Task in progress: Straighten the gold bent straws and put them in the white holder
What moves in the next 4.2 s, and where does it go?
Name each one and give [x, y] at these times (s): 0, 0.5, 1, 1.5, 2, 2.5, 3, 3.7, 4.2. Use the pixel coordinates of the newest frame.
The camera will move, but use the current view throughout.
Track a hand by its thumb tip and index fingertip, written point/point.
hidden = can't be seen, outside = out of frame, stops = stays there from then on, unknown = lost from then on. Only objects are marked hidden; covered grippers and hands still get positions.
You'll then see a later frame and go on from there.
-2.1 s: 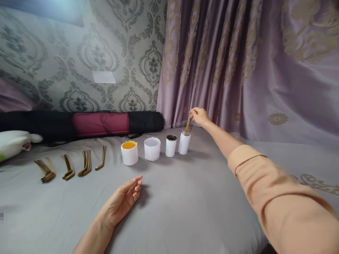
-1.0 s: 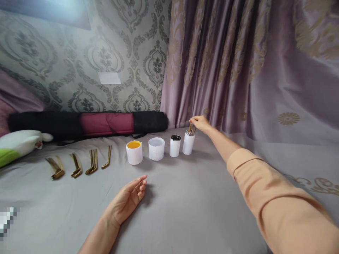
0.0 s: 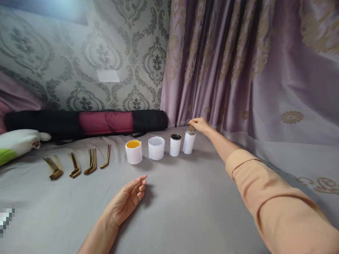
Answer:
left hand: [142, 181]/[145, 176] [142, 180]/[145, 176] [142, 180]/[145, 176] [142, 180]/[146, 176] [141, 181]/[145, 176] [142, 181]/[144, 178] [144, 183]/[144, 177] [144, 182]/[146, 178] [136, 179]/[136, 174]
right hand: [191, 122]/[189, 124] [191, 123]/[189, 123] [191, 123]/[190, 123] [194, 121]/[192, 122] [204, 123]/[201, 124] [205, 134]/[202, 135] [181, 154]/[179, 155] [167, 155]/[163, 162] [166, 156]/[163, 162]

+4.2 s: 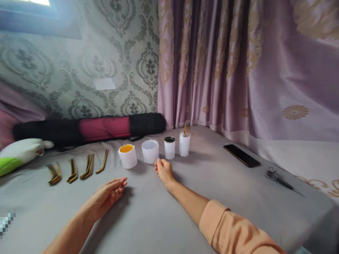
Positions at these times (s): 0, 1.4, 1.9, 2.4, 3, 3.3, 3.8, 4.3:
left hand: [126, 183]/[126, 178] [97, 167]/[100, 167] [102, 166]/[101, 167] [104, 167]/[103, 169] stops

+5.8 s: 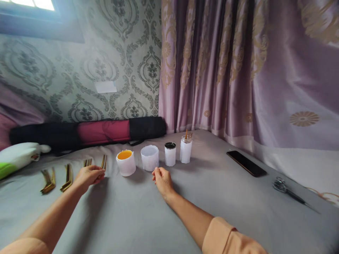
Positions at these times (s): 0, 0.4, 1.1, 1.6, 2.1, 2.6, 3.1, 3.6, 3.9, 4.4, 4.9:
gold straw: [105, 164] [106, 168] [106, 177] [108, 178] [123, 168] [136, 171] [142, 177] [145, 177] stops
left hand: [107, 170]/[103, 171] [108, 177]/[108, 174] [115, 188]/[117, 182] [121, 193]/[122, 186] [127, 200]/[131, 191] [129, 203]/[138, 194] [127, 206]/[137, 199] [129, 204]/[135, 201] [130, 203]/[134, 199] [131, 199]/[136, 196] [131, 201]/[136, 196]
right hand: [156, 167]/[153, 175] [156, 168]/[152, 176] [156, 169]/[152, 177] [153, 171]/[151, 179] [147, 176]/[144, 181] [141, 184]/[140, 181] [140, 180]/[140, 179] [143, 178]/[141, 181] [144, 177]/[143, 180] [147, 176]/[145, 178] [146, 177]/[145, 179]

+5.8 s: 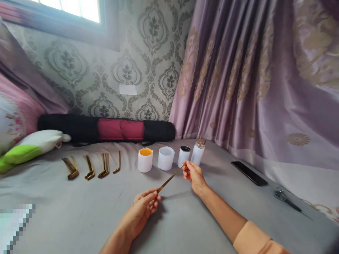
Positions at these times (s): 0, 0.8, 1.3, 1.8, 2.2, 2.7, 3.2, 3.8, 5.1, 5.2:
gold straw: [171, 179] [185, 168] [212, 134] [215, 130] [212, 132] [207, 136] [205, 140] stops
left hand: [160, 192]/[160, 188] [154, 188]/[156, 187] stops
right hand: [188, 161]/[185, 164] [203, 152]/[201, 155] [230, 123]/[227, 126] [230, 115]/[226, 118] [223, 117]/[220, 119] [215, 123]/[212, 125] [211, 127]/[208, 131] [208, 132]/[206, 135] [206, 134]/[205, 135] [206, 134]/[205, 136]

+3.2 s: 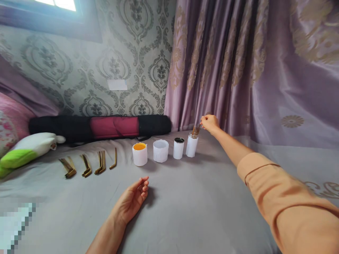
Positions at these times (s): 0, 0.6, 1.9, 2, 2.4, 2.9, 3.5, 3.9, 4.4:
right hand: [202, 117]/[200, 121] [200, 122]/[198, 125] [198, 124]/[198, 125] [198, 125]/[198, 126] [198, 128]/[198, 129] [197, 129]/[197, 129] [201, 126]/[199, 127] [208, 130]/[205, 131] [193, 150]/[191, 153]

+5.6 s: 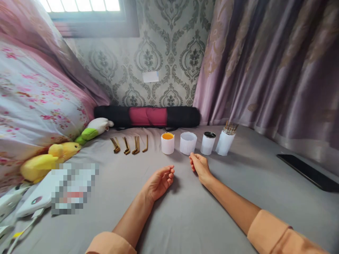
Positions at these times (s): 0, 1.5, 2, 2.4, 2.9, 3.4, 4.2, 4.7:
left hand: [171, 169]/[173, 167] [154, 151]/[151, 152] [146, 147]/[146, 148] stops

